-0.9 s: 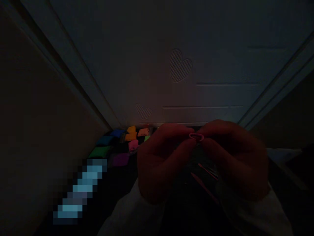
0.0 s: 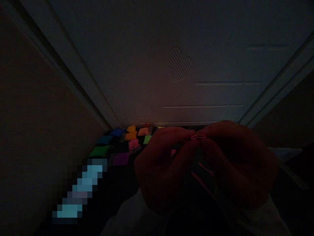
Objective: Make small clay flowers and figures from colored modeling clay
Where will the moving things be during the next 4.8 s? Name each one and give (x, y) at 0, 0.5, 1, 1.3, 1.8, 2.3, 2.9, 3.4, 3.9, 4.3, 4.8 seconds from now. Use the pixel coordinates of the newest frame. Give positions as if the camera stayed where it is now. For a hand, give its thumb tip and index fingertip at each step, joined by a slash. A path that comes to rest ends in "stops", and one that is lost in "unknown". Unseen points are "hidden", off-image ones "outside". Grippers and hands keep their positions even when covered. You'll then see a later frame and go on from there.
small folded pink clay petal: (198, 136) (198, 137) (200, 136) (199, 135) (198, 137) (197, 136) (196, 137) (197, 136) (199, 137) (201, 140) (202, 142)
left hand: (190, 145)/(196, 134) (194, 144)/(197, 136) (189, 144)/(197, 135) (187, 144)/(193, 131) (187, 140)/(197, 136) (190, 140)/(195, 134) (190, 143)/(193, 134) (191, 144)/(194, 135) (193, 147)/(197, 135) (191, 148)/(199, 136) (195, 150)/(199, 139)

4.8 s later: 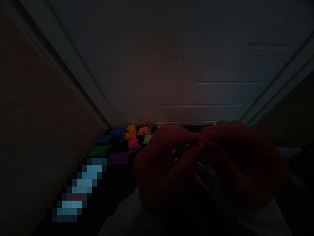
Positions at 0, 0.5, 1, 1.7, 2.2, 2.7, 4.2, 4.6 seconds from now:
small folded pink clay petal: (203, 141) (204, 141) (203, 144) (202, 158) (205, 164) (206, 163) (177, 183) (181, 169)
left hand: (195, 150)/(200, 138) (199, 151)/(201, 139) (191, 149)/(199, 139) (197, 162)/(203, 156) (202, 167)/(204, 166) (201, 166)/(201, 165) (174, 181)/(172, 173) (179, 169)/(176, 165)
right hand: (205, 149)/(207, 137) (205, 149)/(206, 139) (205, 150)/(206, 142) (204, 163)/(201, 155) (210, 168)/(204, 163) (209, 168)/(207, 162) (190, 201)/(184, 188) (188, 178)/(181, 173)

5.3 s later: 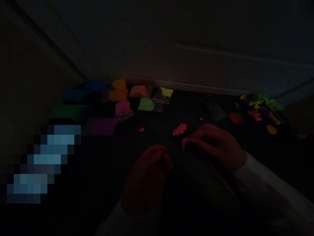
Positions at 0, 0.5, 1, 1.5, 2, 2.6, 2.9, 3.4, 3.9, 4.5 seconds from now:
small folded pink clay petal: (189, 140) (187, 146) (191, 163) (190, 165) (189, 167) (187, 170) (188, 171) (187, 168) (188, 169) (190, 172)
left hand: (161, 150)/(161, 149) (172, 155)/(172, 152) (190, 171)/(188, 162) (191, 173)/(187, 165) (189, 170)/(186, 165) (187, 168)/(186, 164) (188, 168)/(189, 166) (188, 169)/(188, 166) (189, 173)/(188, 168) (190, 176)/(187, 172)
right hand: (195, 142)/(191, 140) (194, 149)/(189, 146) (192, 162)/(191, 160) (199, 171)/(190, 165) (198, 177)/(188, 172) (196, 179)/(188, 171) (197, 175)/(187, 166) (196, 177)/(186, 170) (196, 179)/(187, 171) (197, 183)/(189, 176)

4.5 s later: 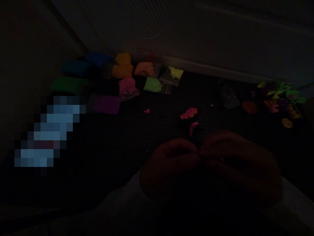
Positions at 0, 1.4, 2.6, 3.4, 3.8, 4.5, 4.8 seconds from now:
left hand: (201, 157)/(197, 154) (202, 156)/(197, 153) (202, 155)/(198, 154) (205, 159)/(199, 155) (207, 160)/(201, 155) (206, 158)/(199, 153) (207, 160)/(199, 155)

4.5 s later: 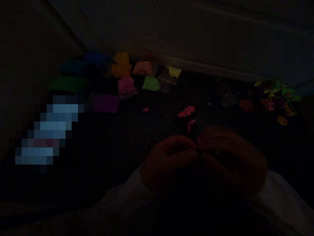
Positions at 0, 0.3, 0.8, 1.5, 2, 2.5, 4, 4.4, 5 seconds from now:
small folded pink clay petal: (198, 150) (198, 152) (200, 154) (204, 155) (199, 150) (195, 142) (188, 120) (201, 86) (204, 108)
left hand: (200, 152)/(194, 148) (201, 155)/(195, 150) (203, 158)/(195, 153) (202, 160)/(203, 148) (199, 153)/(199, 147) (195, 145)/(192, 143) (190, 126)/(185, 119) (199, 92)/(196, 87) (202, 112)/(200, 107)
right hand: (203, 155)/(198, 150) (203, 157)/(198, 151) (204, 160)/(200, 155) (203, 154)/(200, 150) (200, 152)/(197, 147) (201, 146)/(199, 141) (219, 114)/(208, 115) (200, 122)/(195, 124) (214, 123)/(210, 119)

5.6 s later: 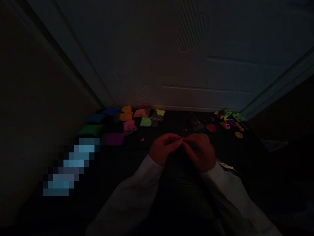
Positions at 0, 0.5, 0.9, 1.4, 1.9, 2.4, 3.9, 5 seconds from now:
pink clay flower on dark base: (171, 140) (171, 140) (171, 140) (171, 140) (170, 141) (172, 138) (177, 135) (179, 135)
left hand: (181, 142)/(180, 138) (173, 136)/(173, 133) (160, 129)/(159, 129) (160, 128)/(161, 127) (166, 142)/(164, 137) (168, 142)/(166, 134) (179, 143)/(177, 131) (183, 145)/(176, 131)
right hand: (185, 144)/(183, 141) (188, 140)/(186, 139) (185, 138)/(185, 136) (180, 141)/(180, 141) (179, 143)/(179, 142) (178, 143)/(178, 142) (188, 144)/(188, 141) (186, 146)/(184, 143)

